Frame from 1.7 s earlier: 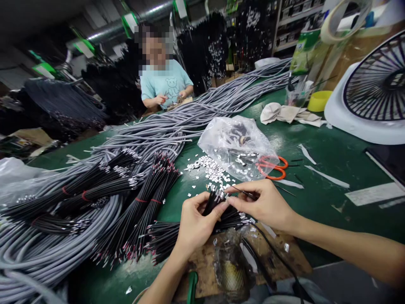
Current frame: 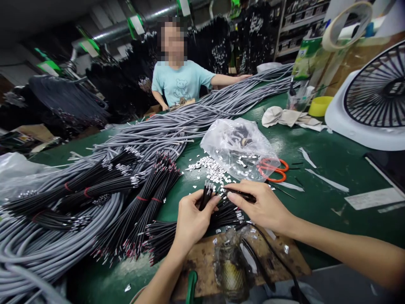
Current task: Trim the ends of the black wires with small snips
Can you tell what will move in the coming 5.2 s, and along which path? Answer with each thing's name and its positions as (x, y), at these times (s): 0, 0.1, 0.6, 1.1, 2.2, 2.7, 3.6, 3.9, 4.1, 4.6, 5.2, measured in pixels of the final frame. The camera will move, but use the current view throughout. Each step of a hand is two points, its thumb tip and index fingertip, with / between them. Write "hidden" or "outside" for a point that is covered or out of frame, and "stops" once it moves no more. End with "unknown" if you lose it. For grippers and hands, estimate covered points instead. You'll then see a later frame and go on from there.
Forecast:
small dark snips: (243, 195) (243, 196) (243, 199) (243, 198) (245, 197) (244, 195) (243, 197) (243, 194) (243, 197) (243, 196) (238, 204)
left hand: (221, 196)/(218, 205) (221, 197)/(218, 203) (222, 199)/(220, 206) (223, 200)/(218, 203) (231, 205)/(221, 210) (220, 194)/(221, 205) (224, 201)/(220, 210) (227, 202)/(225, 212) (231, 206)/(224, 210) (230, 205)/(223, 208) (217, 201)/(218, 209)
right hand: (230, 195)/(223, 188) (230, 195)/(224, 189) (230, 196)/(223, 196) (230, 198)/(222, 193) (232, 200)/(226, 201) (236, 196)/(225, 187) (230, 195)/(224, 197) (229, 197)/(225, 194) (229, 199)/(225, 202) (233, 198)/(227, 202) (234, 208)/(226, 204)

